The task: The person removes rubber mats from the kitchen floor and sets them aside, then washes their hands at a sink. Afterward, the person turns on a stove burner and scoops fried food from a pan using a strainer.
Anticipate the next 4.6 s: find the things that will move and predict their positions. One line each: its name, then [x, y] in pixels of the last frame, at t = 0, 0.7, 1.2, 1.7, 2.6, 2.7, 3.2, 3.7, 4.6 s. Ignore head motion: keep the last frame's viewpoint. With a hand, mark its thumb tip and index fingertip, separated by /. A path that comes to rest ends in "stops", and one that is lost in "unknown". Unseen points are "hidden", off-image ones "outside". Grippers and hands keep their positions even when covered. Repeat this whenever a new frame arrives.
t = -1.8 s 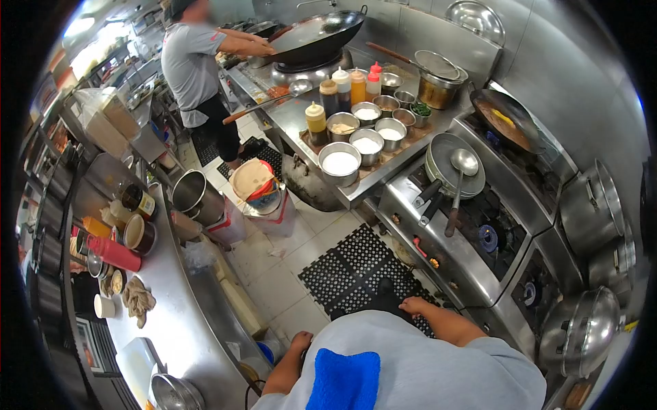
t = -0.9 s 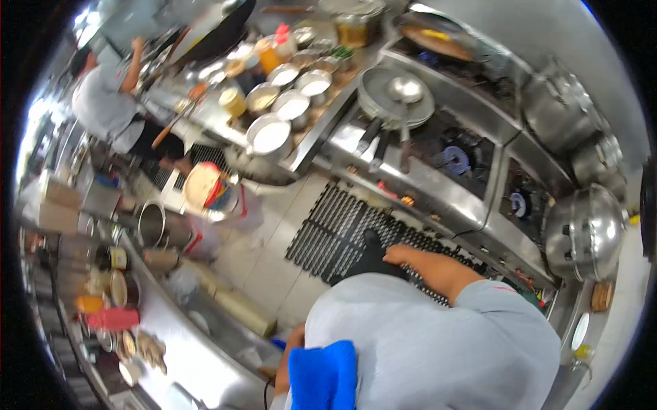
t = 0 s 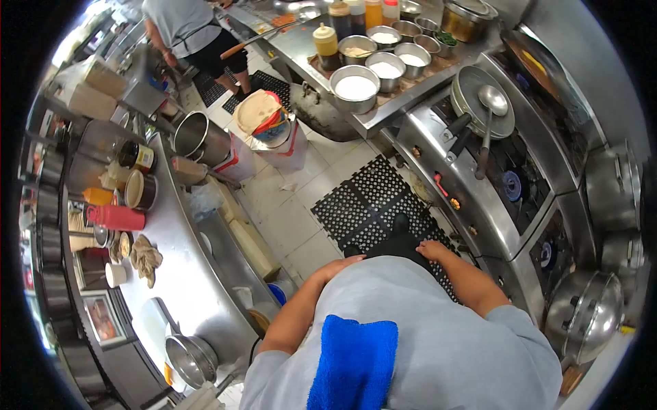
left hand: [359, 257]/[364, 258] [343, 276]/[344, 272] [348, 201]/[352, 208] [347, 264]/[341, 267] [356, 285]/[354, 286] [357, 285]/[356, 287] [384, 280]/[385, 284] [323, 240]/[326, 240] [334, 220]/[328, 219]
right hand: [417, 249]/[422, 250] [394, 246]/[395, 241] [372, 156]/[360, 162] [384, 243]/[383, 238] [380, 268]/[389, 265] [380, 264]/[391, 263] [368, 233]/[371, 236] [343, 193]/[339, 185] [337, 191]/[335, 187]

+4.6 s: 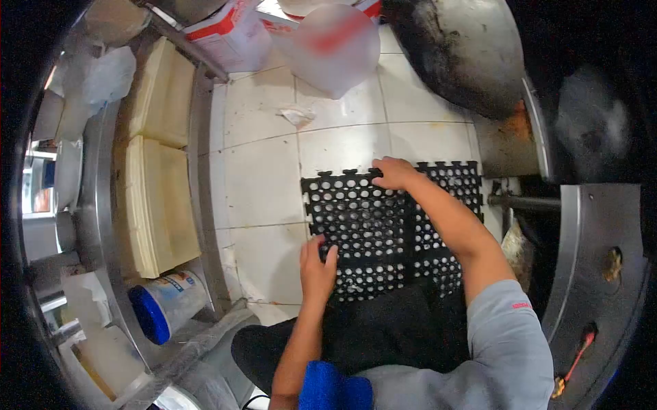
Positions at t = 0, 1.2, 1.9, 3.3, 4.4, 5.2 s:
black perforated rubber mat tile: [357, 215] [338, 277] [369, 263] [279, 169] [303, 185] [341, 172]
black perforated rubber mat tile: [452, 200] [435, 212] [450, 263] [455, 244] [470, 224] [374, 196]
left hand: [334, 251]/[322, 239] [355, 311]/[370, 292] [386, 251]/[387, 238] [244, 181]/[243, 173] [268, 194]/[269, 188] [335, 182]/[329, 179]
right hand: [378, 184]/[379, 170] [424, 182]/[426, 163] [440, 238]/[447, 227] [444, 235]/[450, 226] [476, 181]/[485, 189] [372, 165]/[380, 171]

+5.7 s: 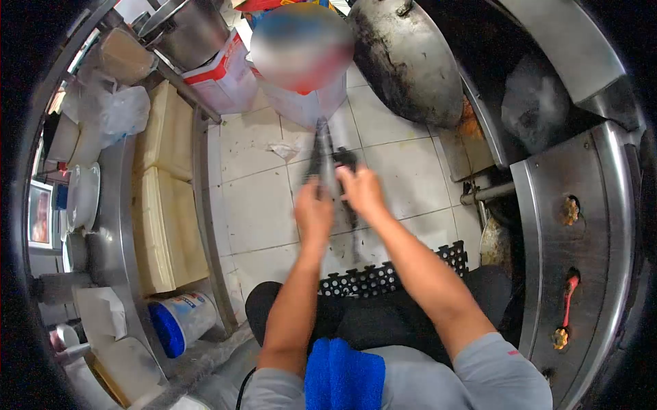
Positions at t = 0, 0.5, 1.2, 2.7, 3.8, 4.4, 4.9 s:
black perforated rubber mat tile: [317, 169] [288, 187] [341, 199] [342, 202] [341, 180] [487, 56] [472, 41]
black perforated rubber mat tile: [346, 190] [351, 171] [347, 197] [348, 199] [345, 176] [491, 55] [475, 39]
left hand: [320, 190]/[312, 183] [305, 194]/[295, 185] [254, 202]/[269, 191] [309, 241]/[315, 229] [293, 241]/[296, 220] [407, 165]/[404, 152] [311, 376]/[309, 359]
right hand: [344, 170]/[349, 176] [353, 171]/[361, 168] [429, 162]/[414, 162] [537, 107]/[511, 103] [455, 195]/[435, 199] [538, 118]/[528, 107] [504, 47]/[502, 44]

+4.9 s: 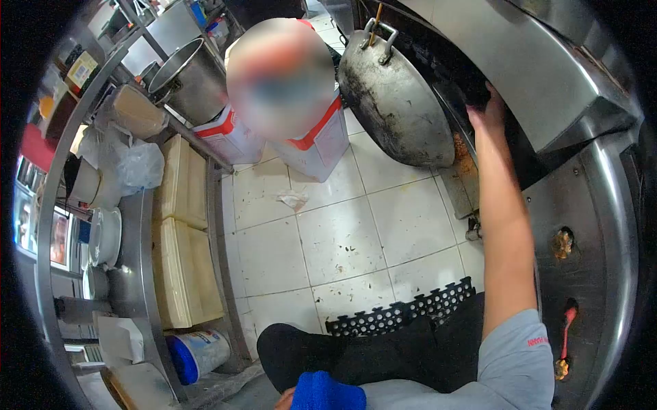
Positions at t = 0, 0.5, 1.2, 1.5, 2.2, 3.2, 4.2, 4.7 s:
black perforated rubber mat tile: [452, 80] [469, 117] hidden hidden hidden hidden hidden hidden
black perforated rubber mat tile: [455, 78] [472, 115] hidden hidden hidden hidden hidden hidden
black perforated rubber mat tile: [366, 324] [366, 324] [366, 324] [366, 324] [383, 358] [383, 380] outside outside
black perforated rubber mat tile: [442, 302] [442, 302] [442, 302] [442, 302] [442, 339] outside outside outside
left hand: [306, 406]/[306, 392] [355, 302]/[353, 293] [380, 294]/[378, 293] [385, 306]/[380, 301] [348, 362]/[338, 357] [345, 358]/[344, 358] [349, 398]/[349, 399] [316, 395]/[317, 393]
right hand: [484, 80]/[483, 76] [488, 133]/[489, 139] [444, 289]/[446, 281] [442, 334]/[449, 329] [454, 323]/[469, 320] outside outside unknown

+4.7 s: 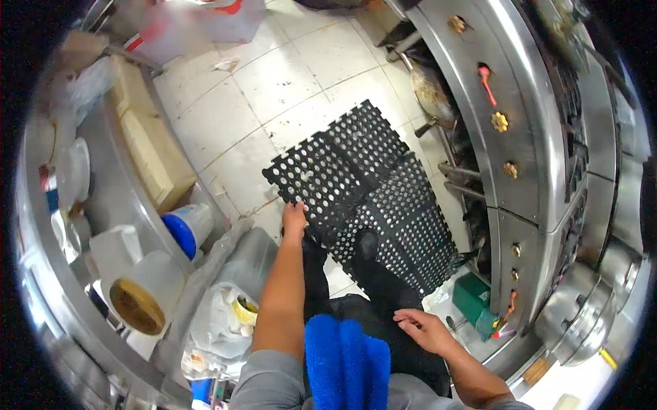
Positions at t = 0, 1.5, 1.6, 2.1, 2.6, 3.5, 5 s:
black perforated rubber mat tile: [314, 182] [273, 208] [277, 204] [272, 198] [265, 188] [219, 166] [312, 50]
black perforated rubber mat tile: [369, 141] [312, 153] [317, 157] [328, 163] [359, 171] [375, 106] outside
left hand: [302, 201]/[301, 201] [283, 229]/[280, 224] [275, 221]/[274, 217] [290, 201]/[291, 200] [283, 218]/[275, 211] [240, 194]/[232, 189] [212, 25]/[229, 26]
right hand: [405, 324]/[401, 313] [309, 223]/[305, 225] [337, 219]/[329, 224] [338, 195]/[335, 199] [382, 183]/[380, 190] [388, 137]/[396, 135] [381, 59]/[375, 64]

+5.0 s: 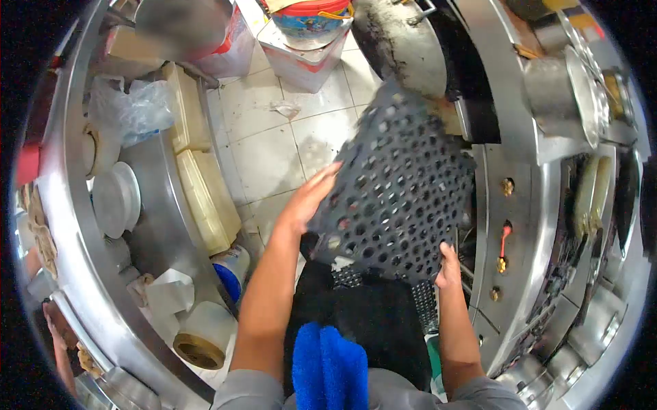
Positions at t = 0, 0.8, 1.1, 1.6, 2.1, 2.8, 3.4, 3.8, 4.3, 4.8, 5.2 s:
black perforated rubber mat tile: [392, 190] [432, 123] [460, 91] [461, 58] [465, 61] hidden hidden hidden hidden hidden hidden
black perforated rubber mat tile: [400, 184] [436, 119] [463, 89] [463, 57] [467, 60] hidden hidden hidden hidden hidden hidden
large black interlocked rubber mat: [416, 297] [416, 297] [416, 297] [416, 297] [416, 297] [416, 297] [416, 297] [416, 297] [416, 297] [392, 314] [400, 330]
left hand: [330, 174]/[338, 163] [398, 116]/[379, 109] [449, 54]/[432, 37] [352, 122]/[352, 122] [265, 218]/[264, 221] [333, 161]/[327, 162] [459, 278]/[452, 268] [422, 290]/[418, 281] [393, 263]/[389, 257] [394, 264]/[391, 264] [406, 278]/[399, 281]
right hand: [441, 242]/[435, 229] [485, 183]/[478, 175] [493, 159]/[482, 150] [489, 99]/[486, 92] [482, 88]/[483, 83] [417, 342]/[411, 339] [360, 364]/[355, 360] [364, 330]/[361, 325] [332, 290]/[323, 290] [347, 310]/[344, 306] [372, 342]/[370, 336]

